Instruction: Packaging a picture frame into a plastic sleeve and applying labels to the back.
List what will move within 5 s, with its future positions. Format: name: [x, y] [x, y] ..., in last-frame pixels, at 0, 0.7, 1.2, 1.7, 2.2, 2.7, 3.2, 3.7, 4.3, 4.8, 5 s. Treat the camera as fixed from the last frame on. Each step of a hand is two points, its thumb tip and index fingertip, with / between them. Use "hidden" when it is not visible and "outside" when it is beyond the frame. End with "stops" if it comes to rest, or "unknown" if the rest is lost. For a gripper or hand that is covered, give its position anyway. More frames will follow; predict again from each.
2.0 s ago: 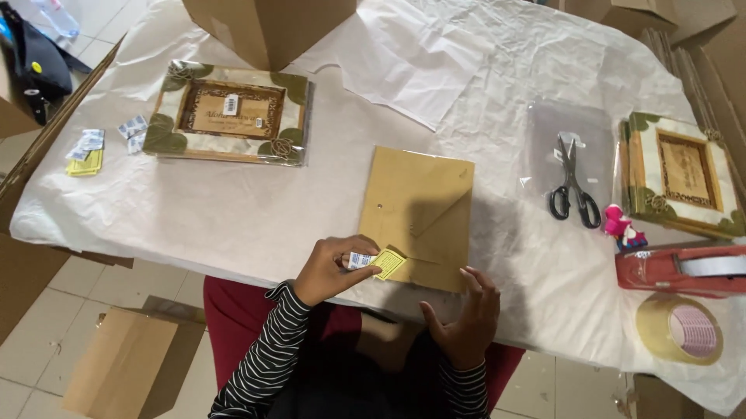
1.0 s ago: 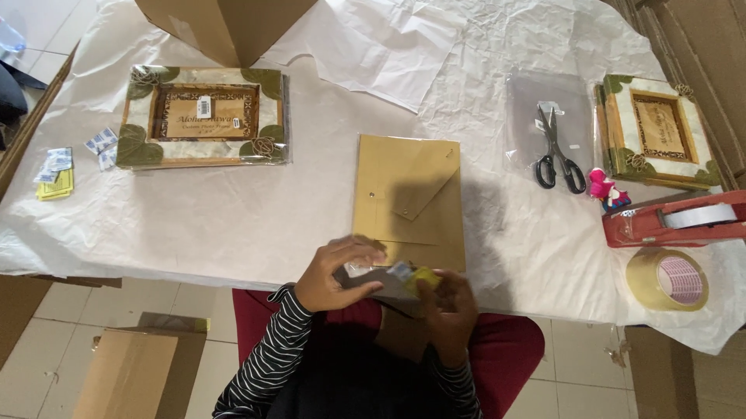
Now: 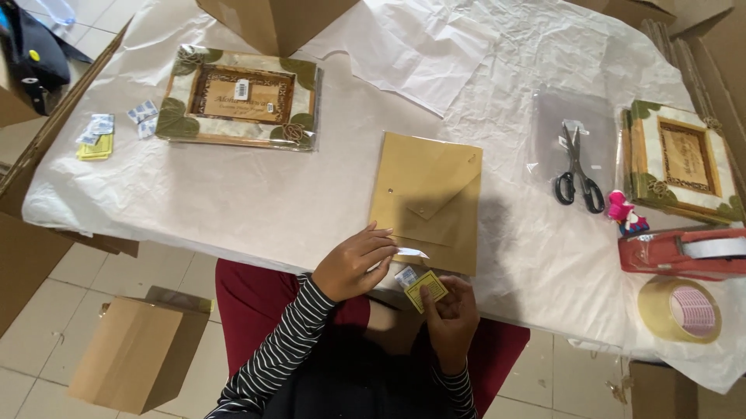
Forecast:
yellow printed label: [425, 291] [411, 277] [398, 266] [395, 259] [401, 269] [396, 273] [390, 272] [412, 285] [388, 287] [403, 279] [412, 281]
small white and blue sachet: [406, 277] [401, 258] [395, 248] [393, 247] [398, 252] [395, 253] [389, 244] [384, 236] [385, 224] stops
left hand: [390, 259]/[399, 249] [389, 258]/[391, 253] [393, 268]/[391, 243] [387, 270]/[397, 245] [387, 270]/[398, 248] [384, 266]/[395, 247] [381, 261]/[385, 241] [383, 251]/[382, 239] [381, 256]/[381, 250] stops
right hand: [423, 290]/[439, 283] [412, 272]/[423, 281] [404, 263]/[411, 270] [403, 262]/[407, 251] [407, 265]/[405, 251] [404, 268]/[403, 262] [397, 270]/[393, 266] [406, 292]/[401, 295] [389, 299]/[388, 301] [408, 298]/[415, 288] [414, 298]/[417, 293]

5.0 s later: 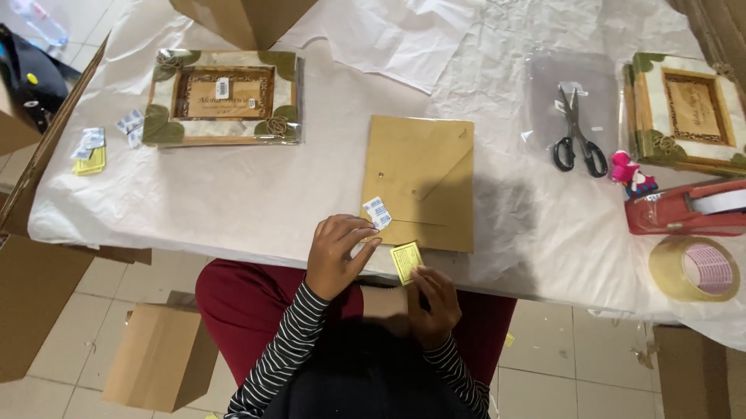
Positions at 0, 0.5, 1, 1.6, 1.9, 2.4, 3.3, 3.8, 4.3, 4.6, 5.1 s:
yellow printed label: [407, 262] [381, 261] [385, 261] [391, 240] [387, 234] [390, 220] [391, 214] stops
right hand: [411, 279]/[413, 274] [385, 272]/[384, 272] [383, 274]/[386, 277] [386, 256]/[391, 252] [390, 253]/[391, 249] [396, 248]/[390, 237] [438, 250]/[446, 230] [424, 252]/[447, 232] [424, 242]/[432, 240] [428, 234]/[430, 235] [432, 243]/[420, 238]

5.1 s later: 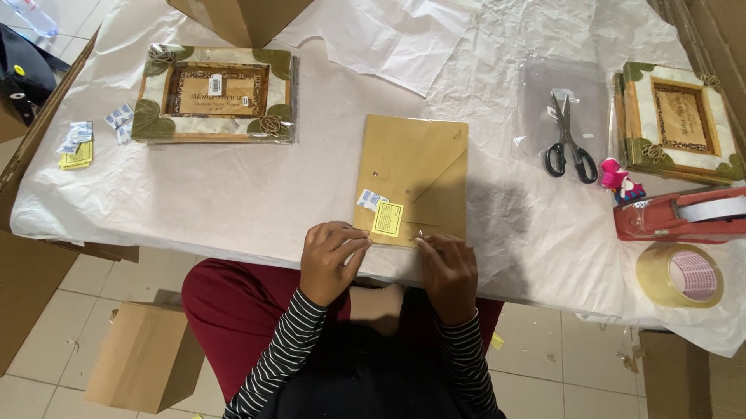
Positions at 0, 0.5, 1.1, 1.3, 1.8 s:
right hand: [427, 248]/[416, 243] [413, 256]/[415, 239] [433, 259]/[422, 251] [437, 265]/[437, 249] [442, 259]/[447, 249]

